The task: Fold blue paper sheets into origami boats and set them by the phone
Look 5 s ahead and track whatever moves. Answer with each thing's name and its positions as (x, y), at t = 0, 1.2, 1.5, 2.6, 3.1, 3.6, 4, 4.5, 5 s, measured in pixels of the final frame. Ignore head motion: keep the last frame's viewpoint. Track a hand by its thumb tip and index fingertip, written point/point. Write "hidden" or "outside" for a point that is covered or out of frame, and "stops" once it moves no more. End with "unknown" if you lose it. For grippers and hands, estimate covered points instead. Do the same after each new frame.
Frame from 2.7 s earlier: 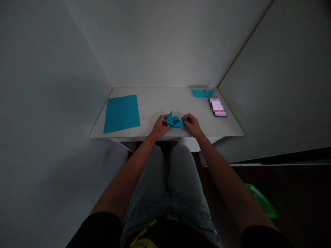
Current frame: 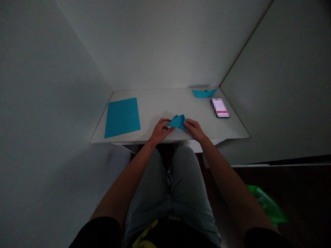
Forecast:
folded blue paper boat: (177, 122) (175, 124) (173, 125) (174, 122) (174, 124) (176, 125) (177, 127) (204, 96) (203, 96)
blue paper sheet: (123, 117) (123, 117) (123, 117) (123, 117) (123, 117) (123, 117) (123, 117) (122, 116) (152, 125)
left hand: (175, 127)/(172, 126) (174, 125)/(173, 129) (167, 120)/(167, 126) (168, 125)/(159, 121) (157, 117)/(162, 120) (165, 120)/(168, 123) (168, 124)/(170, 125) (136, 135)/(130, 127) (152, 146)/(160, 143)
right hand: (183, 123)/(181, 123) (174, 131)/(177, 132) (180, 123)/(179, 119) (186, 118)/(187, 120) (186, 119)/(184, 126) (176, 128)/(175, 124) (177, 124)/(177, 124) (205, 94)/(205, 91) (175, 151)/(170, 128)

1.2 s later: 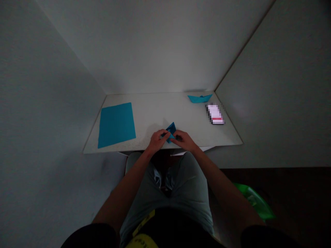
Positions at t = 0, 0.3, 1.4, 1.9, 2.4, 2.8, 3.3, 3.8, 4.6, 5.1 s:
folded blue paper boat: (171, 132) (169, 134) (170, 130) (170, 132) (172, 133) (173, 135) (199, 102) stops
blue paper sheet: (117, 125) (117, 125) (117, 125) (117, 125) (117, 125) (117, 125) (117, 124) (148, 133) (160, 127) (162, 131)
left hand: (170, 133)/(169, 136) (163, 128)/(163, 133) (164, 133)/(155, 128) (153, 125)/(158, 127) (161, 129)/(164, 130) (164, 132)/(166, 132) (132, 143)/(126, 134) (148, 154)/(157, 151) (153, 140)/(147, 130) (159, 150)/(158, 136)
right hand: (170, 139)/(173, 140) (176, 131)/(175, 126) (182, 127)/(183, 127) (182, 128)/(180, 133) (172, 135)/(171, 131) (173, 131)/(173, 131) (201, 99)/(201, 97) (171, 159)/(166, 136) (176, 135)/(180, 122) (172, 138)/(173, 129)

